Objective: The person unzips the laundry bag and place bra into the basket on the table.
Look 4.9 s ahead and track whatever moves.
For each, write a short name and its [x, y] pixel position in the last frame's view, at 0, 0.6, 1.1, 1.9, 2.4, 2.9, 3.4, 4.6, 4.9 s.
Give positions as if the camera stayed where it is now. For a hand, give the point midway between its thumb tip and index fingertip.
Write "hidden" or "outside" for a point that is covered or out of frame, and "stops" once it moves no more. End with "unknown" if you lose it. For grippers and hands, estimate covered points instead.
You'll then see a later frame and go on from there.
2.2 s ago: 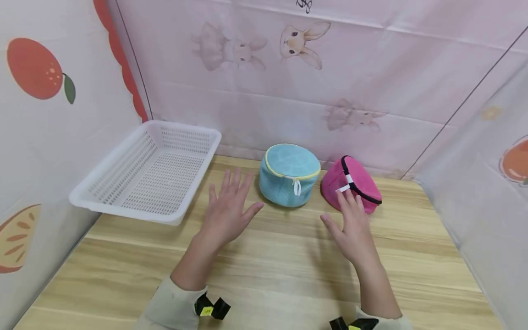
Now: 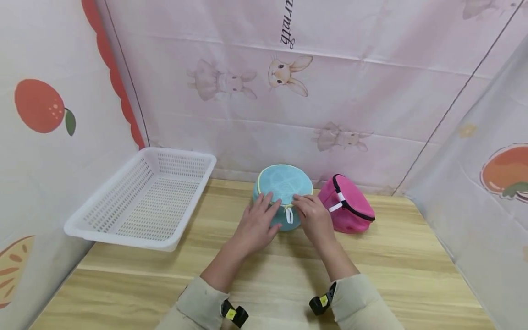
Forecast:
light blue round mesh laundry bag: [284, 194] [281, 209] [280, 213] [277, 215] stops
left hand: [278, 213] [275, 217] [273, 224] [271, 228] [280, 230] [280, 231] [280, 231] [278, 235] [275, 231]
right hand: [290, 204] [286, 221] [286, 227] [278, 232] [283, 232] [288, 231] [280, 235] [285, 232] [289, 229]

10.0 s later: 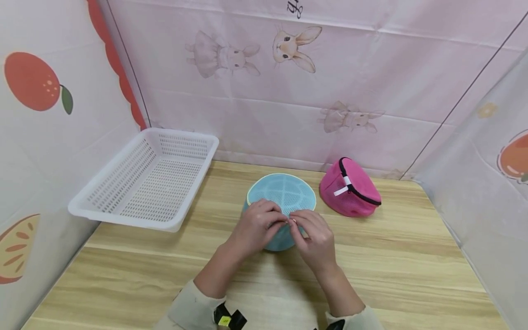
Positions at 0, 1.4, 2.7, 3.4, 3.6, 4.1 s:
left hand: [283, 222] [278, 218] [285, 239] [284, 230] [279, 223] [273, 214]
right hand: [285, 219] [290, 217] [291, 235] [296, 228] [298, 220] [290, 214]

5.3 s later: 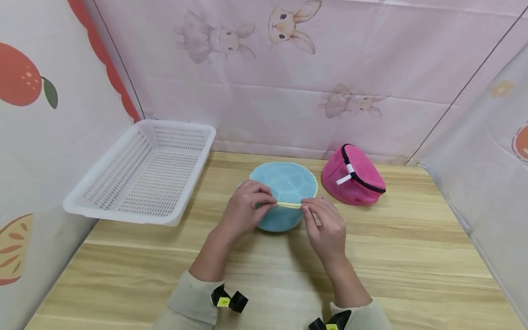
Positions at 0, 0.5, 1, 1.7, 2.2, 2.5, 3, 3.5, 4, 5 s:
left hand: [272, 205] [279, 206] [280, 210] [285, 213] [285, 213] [285, 214] [284, 216] [283, 214] [276, 209] [281, 212]
right hand: [298, 206] [291, 209] [287, 211] [289, 210] [293, 209] [293, 209] [293, 209] [288, 211] [297, 208] [293, 210]

